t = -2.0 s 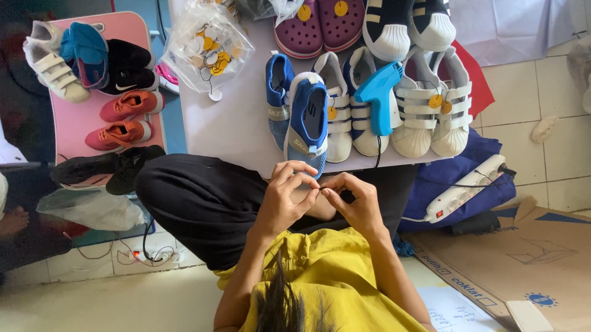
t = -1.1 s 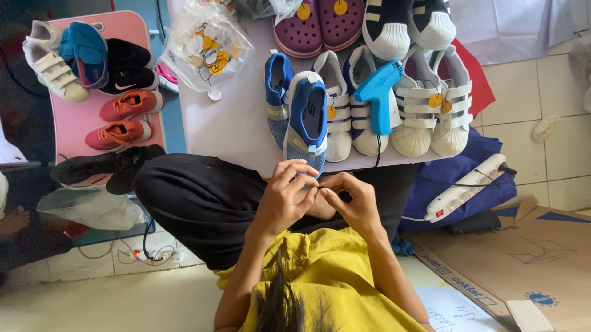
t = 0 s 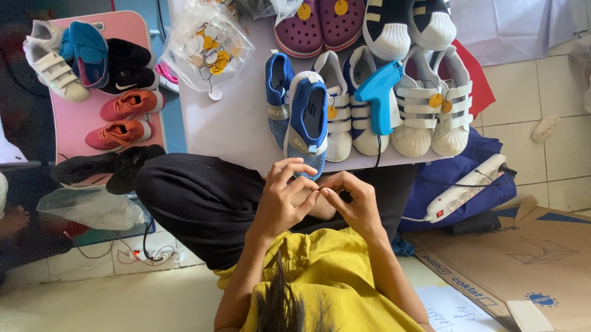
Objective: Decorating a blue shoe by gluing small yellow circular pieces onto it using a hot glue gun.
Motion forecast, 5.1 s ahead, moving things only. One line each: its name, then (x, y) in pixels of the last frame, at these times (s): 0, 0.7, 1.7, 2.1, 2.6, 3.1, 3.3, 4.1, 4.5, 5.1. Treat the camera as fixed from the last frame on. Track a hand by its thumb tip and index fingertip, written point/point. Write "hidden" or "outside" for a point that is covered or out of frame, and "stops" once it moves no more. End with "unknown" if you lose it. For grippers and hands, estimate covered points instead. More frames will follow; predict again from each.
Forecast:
black string with yellow round tag: (319, 186) (336, 166) (338, 171) (335, 174) (334, 176) (332, 178) (331, 181) stops
left hand: (318, 191)/(315, 191) (275, 159)/(278, 160) (334, 175)/(336, 173) (330, 176)/(330, 175) (332, 180)/(328, 181) (330, 181)/(325, 182) (329, 184)/(323, 185) stops
right hand: (321, 189)/(323, 187) (371, 171)/(366, 172) (355, 179)/(352, 177) (343, 179)/(343, 175) (339, 181)/(340, 175) (335, 183)/(337, 177) (335, 182)/(335, 177) (335, 183)/(336, 179) (334, 184)/(334, 178) (332, 184)/(331, 178)

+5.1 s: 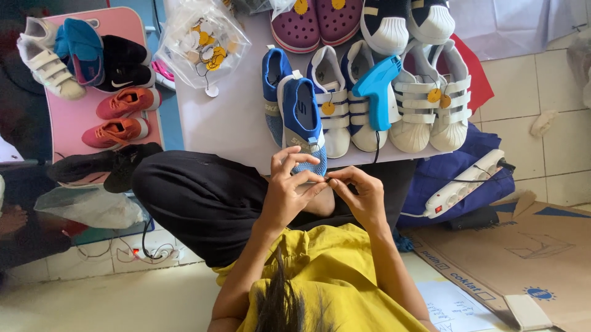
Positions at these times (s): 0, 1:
black string with yellow round tag: (328, 179) (307, 147)
left hand: (329, 183)/(323, 184) (302, 152)/(300, 148)
right hand: (331, 180)/(330, 174) (344, 176)/(337, 168)

